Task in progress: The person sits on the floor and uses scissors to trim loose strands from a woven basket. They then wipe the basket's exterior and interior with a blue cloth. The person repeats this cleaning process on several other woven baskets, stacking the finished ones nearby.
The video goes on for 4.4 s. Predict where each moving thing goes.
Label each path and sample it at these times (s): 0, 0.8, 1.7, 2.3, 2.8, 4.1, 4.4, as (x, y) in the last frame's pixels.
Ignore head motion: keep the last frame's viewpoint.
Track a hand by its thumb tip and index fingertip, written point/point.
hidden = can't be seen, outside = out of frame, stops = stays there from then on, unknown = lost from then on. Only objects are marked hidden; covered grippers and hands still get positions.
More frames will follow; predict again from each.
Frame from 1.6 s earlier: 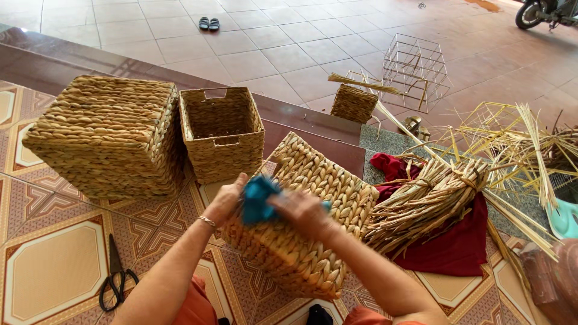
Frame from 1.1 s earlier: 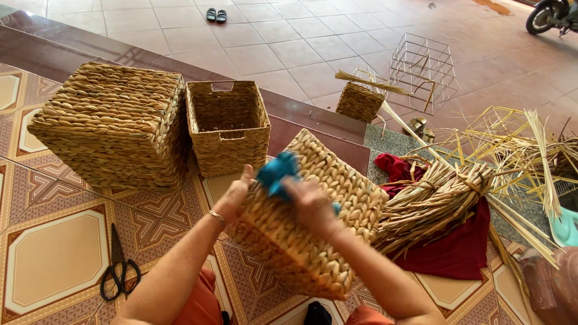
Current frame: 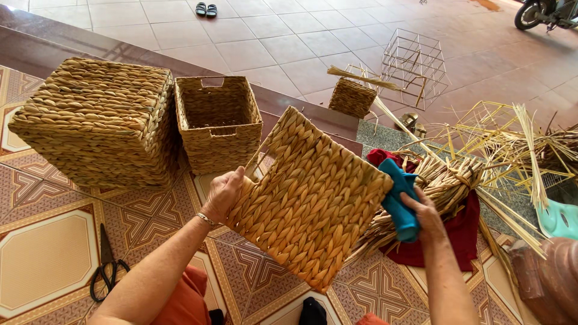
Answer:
woven basket with cut-out handles: (305, 197) (275, 209) (287, 211) (285, 215) (289, 213) (274, 206) (271, 214)
blue cloth: (399, 197) (299, 207) (331, 139) (325, 140) (242, 220) (278, 237) (365, 205)
left hand: (241, 169)/(246, 186) (218, 161)/(223, 171) (233, 170)/(236, 192) (239, 175)/(241, 185) (231, 178)/(231, 187) (221, 167)/(214, 178) (217, 170)/(210, 178)
right hand: (402, 196)/(403, 184) (324, 222)/(314, 207) (331, 153)/(332, 135) (322, 155)/(323, 138) (268, 222)/(254, 217) (307, 238)/(292, 230) (360, 200)/(368, 191)

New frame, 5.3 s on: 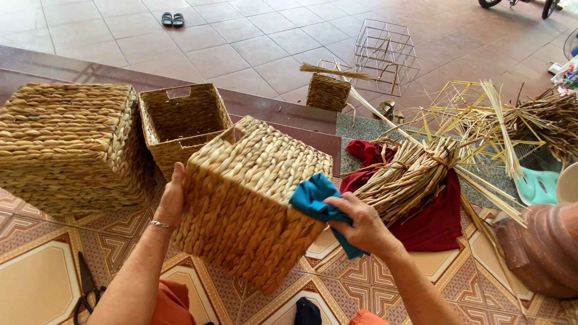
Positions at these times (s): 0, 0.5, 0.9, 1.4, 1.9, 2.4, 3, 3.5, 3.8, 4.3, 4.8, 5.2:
woven basket with cut-out handles: (255, 200) (248, 200) (254, 202) (279, 206) (279, 202) (263, 203) (250, 193) (273, 214) (286, 225) (287, 196) (294, 188) (298, 178)
blue cloth: (321, 202) (263, 209) (315, 163) (217, 224) (204, 201) (325, 159) (342, 173) (332, 175) (372, 232) (339, 214) (291, 256) (304, 218)
left hand: (176, 165)/(200, 173) (190, 175)/(198, 181) (197, 176)/(199, 194) (207, 179)/(211, 193) (200, 174)/(207, 183) (201, 170)/(198, 184) (184, 164)/(183, 178) (215, 169)/(214, 174) (253, 180)/(246, 189) (265, 186)/(252, 173) (256, 186)/(258, 170) (265, 187)/(265, 171)
right hand: (332, 223)/(327, 201) (279, 225)/(273, 217) (322, 176)/(317, 166) (251, 221)/(238, 213) (233, 222)/(222, 211) (329, 178)/(327, 162) (343, 184)/(349, 168) (335, 186)/(340, 167) (362, 217)/(357, 208) (346, 224)/(345, 204) (308, 257)/(296, 250) (301, 231)/(303, 230)

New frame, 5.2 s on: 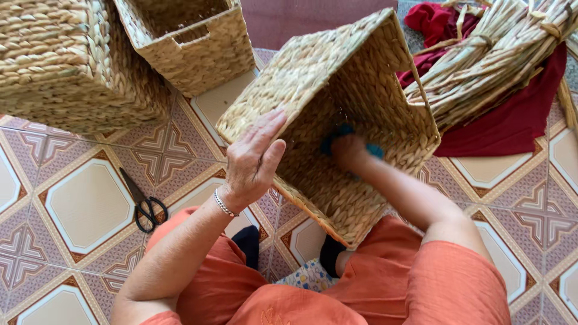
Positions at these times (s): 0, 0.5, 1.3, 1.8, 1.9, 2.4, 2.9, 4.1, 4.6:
woven basket with cut-out handles: (330, 126) (327, 144) (320, 152) (321, 136) (321, 134) (326, 137) (322, 145) (317, 148) (322, 152)
blue cloth: (341, 141) (311, 134) (318, 137) (326, 195) (342, 165) (349, 69) (375, 84) (344, 19) (328, 17)
left hand: (282, 142)/(282, 116) (278, 146)/(282, 121) (280, 144)/(278, 120) (263, 137)/(262, 109) (267, 141)/(269, 113) (264, 138)/(266, 113) (264, 138)/(265, 114) (192, 115)/(226, 90) (181, 115)/(221, 90)
right hand: (338, 156)/(340, 154) (314, 107)/(308, 98) (318, 110)/(313, 99) (340, 199)/(325, 189) (354, 165)/(342, 160) (352, 95)/(350, 84) (390, 96)/(382, 93) (351, 47)/(358, 6) (356, 46)/(336, 23)

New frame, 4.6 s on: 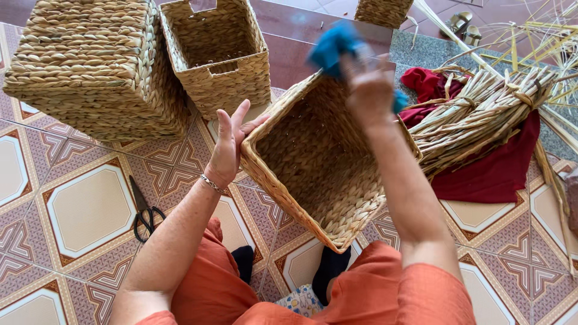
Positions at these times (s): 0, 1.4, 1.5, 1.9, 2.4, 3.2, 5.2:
woven basket with cut-out handles: (327, 158) (314, 141) (319, 142) (329, 158) (323, 49) (107, 25) outside
blue cloth: (338, 52) (439, 162) (439, 181) (350, 251) (357, 168) (288, 110) outside
left hand: (216, 113)/(245, 101) (256, 136)/(249, 123) (257, 138)/(246, 123) (265, 171)/(270, 138) (199, 108)/(184, 54) (150, 16)/(149, 5) (315, 117)/(316, 113)
right hand: (359, 77)/(344, 57) (435, 175)/(446, 163) (431, 188)/(441, 174) (354, 221)/(351, 211) (360, 139)/(357, 126) (290, 113)/(300, 86) outside

